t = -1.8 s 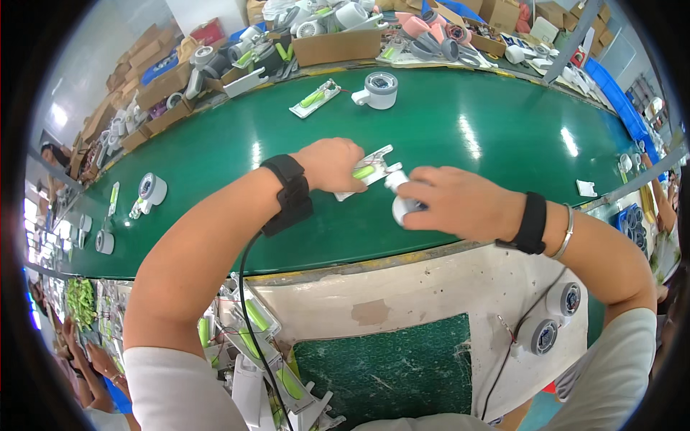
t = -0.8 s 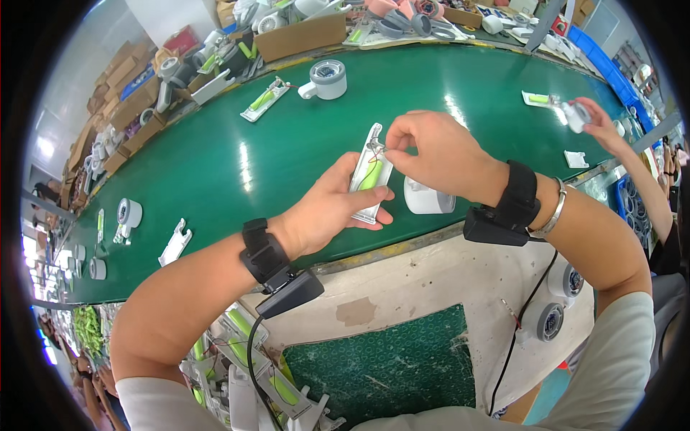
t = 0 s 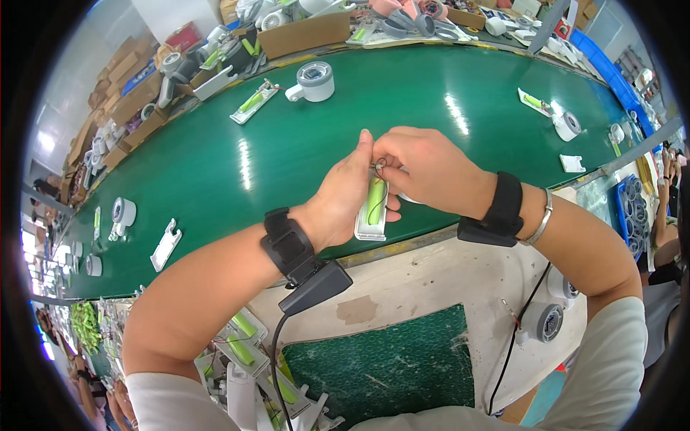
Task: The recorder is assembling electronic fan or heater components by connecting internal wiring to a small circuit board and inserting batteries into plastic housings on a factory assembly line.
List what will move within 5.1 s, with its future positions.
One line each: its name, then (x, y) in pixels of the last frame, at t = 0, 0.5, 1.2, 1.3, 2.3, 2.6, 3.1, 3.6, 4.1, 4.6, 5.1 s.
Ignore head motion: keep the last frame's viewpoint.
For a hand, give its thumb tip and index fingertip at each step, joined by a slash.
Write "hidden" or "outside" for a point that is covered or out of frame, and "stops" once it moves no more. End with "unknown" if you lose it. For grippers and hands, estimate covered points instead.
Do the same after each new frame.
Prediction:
white housing with green battery: (373, 199) (374, 190) (329, 182) (328, 180) (339, 75) (325, 80) stops
round white and grey fan head: (410, 197) (410, 197) (388, 184) (387, 184) (400, 57) (382, 65) stops
white housing with green battery: (534, 102) (534, 102) (534, 102) (534, 102) (534, 102) (534, 102) (504, 90) (451, 143) (431, 155) (415, 158) (389, 166)
round white and grey fan head: (566, 125) (566, 125) (566, 125) (566, 125) (566, 125) (545, 122) (515, 118) (466, 129) (472, 113) stops
left hand: (368, 132)/(401, 167) (365, 128)/(394, 154) (325, 123)/(348, 151) (323, 121)/(346, 149) (343, 95)/(332, 82) (337, 107)/(329, 95) (403, 134)/(402, 113) (403, 162)/(401, 146) (405, 126)/(403, 141) (403, 122)/(423, 134) (397, 129)/(411, 143)
right hand: (388, 167)/(382, 161) (384, 160)/(380, 152) (406, 203)/(389, 146) (405, 209)/(387, 153) (394, 72)/(385, 55) (494, 76)/(501, 71) (498, 135)/(492, 113) (451, 141)/(448, 128) (424, 145)/(428, 138) (415, 139)/(423, 138) (405, 145)/(405, 139)

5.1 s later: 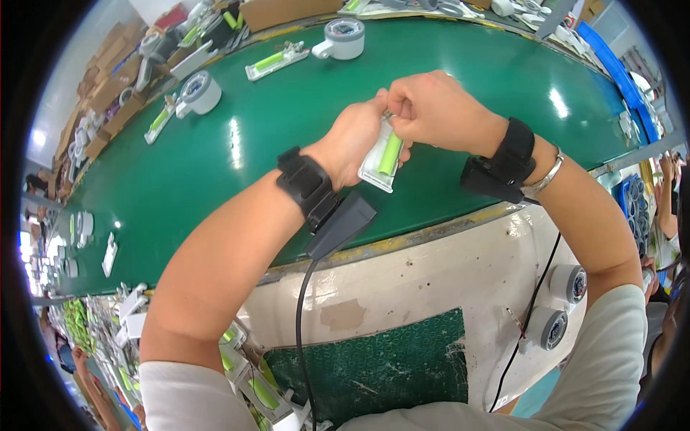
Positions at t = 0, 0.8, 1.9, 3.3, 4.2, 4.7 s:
white housing with green battery: (385, 154) (361, 170) (362, 92) (370, 59) stops
round white and grey fan head: (479, 93) (479, 93) (423, 55) (441, 52) stops
left hand: (393, 106)/(408, 122) (373, 96)/(397, 120) (365, 55)/(376, 76) (525, 381)/(558, 352) outside outside
right hand: (402, 124)/(402, 117) (381, 120)/(394, 114) (415, 66)/(418, 31) unknown

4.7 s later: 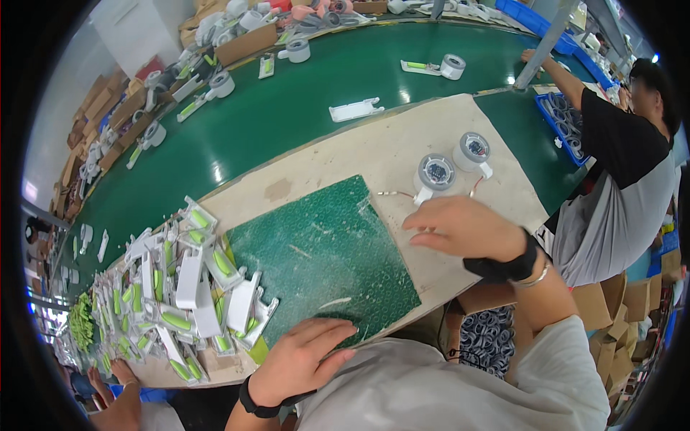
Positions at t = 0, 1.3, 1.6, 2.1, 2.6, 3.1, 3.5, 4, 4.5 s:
white housing with green battery: (418, 67) (418, 67) (389, 63) (382, 58) (372, 61) (360, 64) (356, 66) (357, 64) (340, 69)
round white and grey fan head: (452, 67) (416, 61) hidden hidden hidden (380, 56) (380, 56) (380, 56) (371, 65)
left hand: (351, 353)/(351, 331) (363, 90)/(359, 91) (371, 93)/(367, 96) (379, 67)/(383, 80) (371, 68)/(386, 79) (363, 69)/(377, 80) (357, 69)/(375, 82) (360, 66)/(372, 78) (349, 75)/(356, 81)
right hand: (421, 233)/(418, 223) (418, 62)/(414, 60) (408, 77)/(411, 76) (399, 72)/(402, 72) (385, 79)/(389, 79) (378, 74)/(385, 72) (384, 81)/(386, 80) (382, 80)/(384, 81) (379, 77)/(366, 53)

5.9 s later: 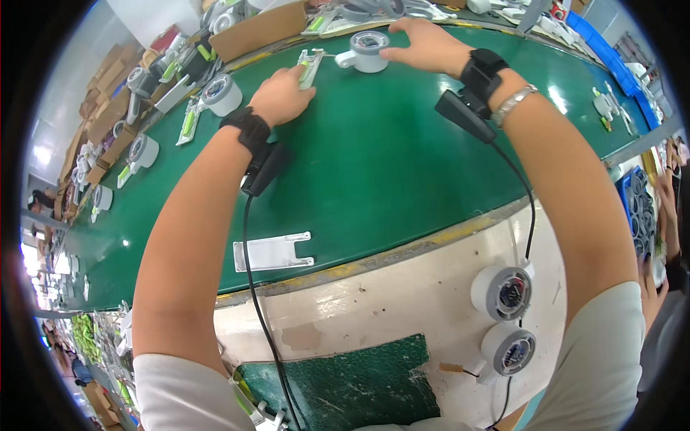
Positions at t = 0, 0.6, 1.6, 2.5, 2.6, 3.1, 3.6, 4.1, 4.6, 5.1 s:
white housing with green battery: (308, 69) (215, 175) stops
round white and grey fan head: (368, 51) (171, 174) stops
round white and grey fan head: (509, 349) (509, 349) (509, 349) (509, 349) (509, 349) (495, 352) (433, 428) (399, 429) stops
left hand: (311, 89)/(303, 70) (516, 282)/(501, 229) (275, 430)/(259, 424) outside outside (436, 392)/(438, 383) outside outside outside outside
right hand: (380, 53)/(390, 23) (521, 313)/(510, 249) outside outside outside outside/(447, 430) outside outside outside outside

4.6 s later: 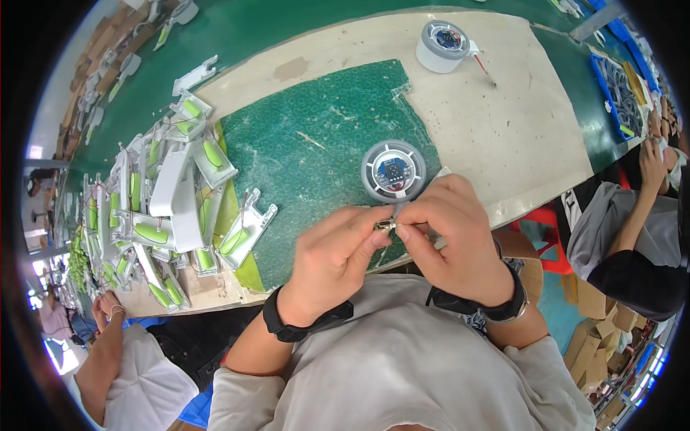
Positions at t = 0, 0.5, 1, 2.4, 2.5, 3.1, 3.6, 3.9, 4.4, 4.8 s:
round white and grey fan head: (394, 172) (394, 177) (390, 174) (169, 424) (161, 426) hidden outside outside outside outside
white housing with green battery: (440, 183) (447, 221) (408, 251) hidden hidden hidden outside outside outside (275, 3)
left hand: (381, 232)/(390, 211) (381, 237)/(388, 216) (354, 263)/(361, 227) (287, 353)/(291, 330) (284, 353)/(289, 329) (227, 290)/(244, 238) outside outside outside outside/(264, 1)
right hand: (407, 227)/(409, 228) (400, 243)/(400, 234) (398, 209)/(395, 134) unknown

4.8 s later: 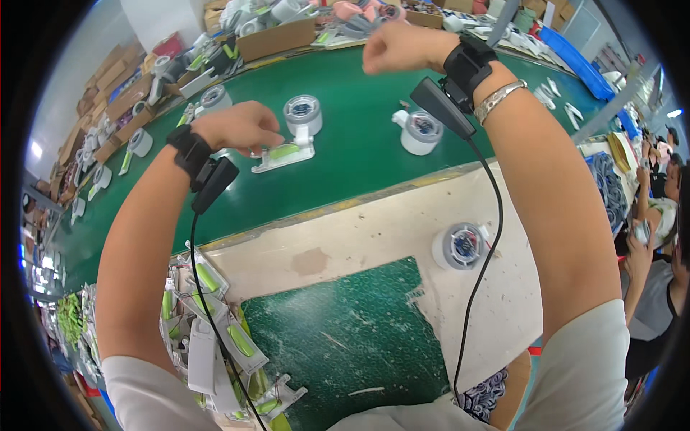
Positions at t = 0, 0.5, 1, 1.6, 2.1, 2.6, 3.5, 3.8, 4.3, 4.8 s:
white housing with green battery: (285, 154) (247, 172) stops
round white and grey fan head: (420, 131) (426, 152) (377, 413) (365, 421) (363, 426) (365, 423) outside outside (364, 430) (386, 416)
white housing with green battery: (277, 400) (277, 400) (277, 400) (273, 401) (322, 400) (367, 405) (412, 408) (411, 410) (351, 398) (340, 402)
left hand: (276, 138)/(271, 137) (332, 153)/(311, 117) outside/(310, 408) outside outside (343, 427)/(341, 407) outside/(378, 430) outside (340, 427)/(340, 403) outside/(306, 411)
right hand: (363, 83)/(367, 65) (442, 200)/(410, 125) (400, 423)/(364, 426) (312, 399)/(305, 383) (316, 381)/(313, 372) (382, 411)/(378, 412) outside outside (413, 404)/(413, 401) outside/(389, 406)

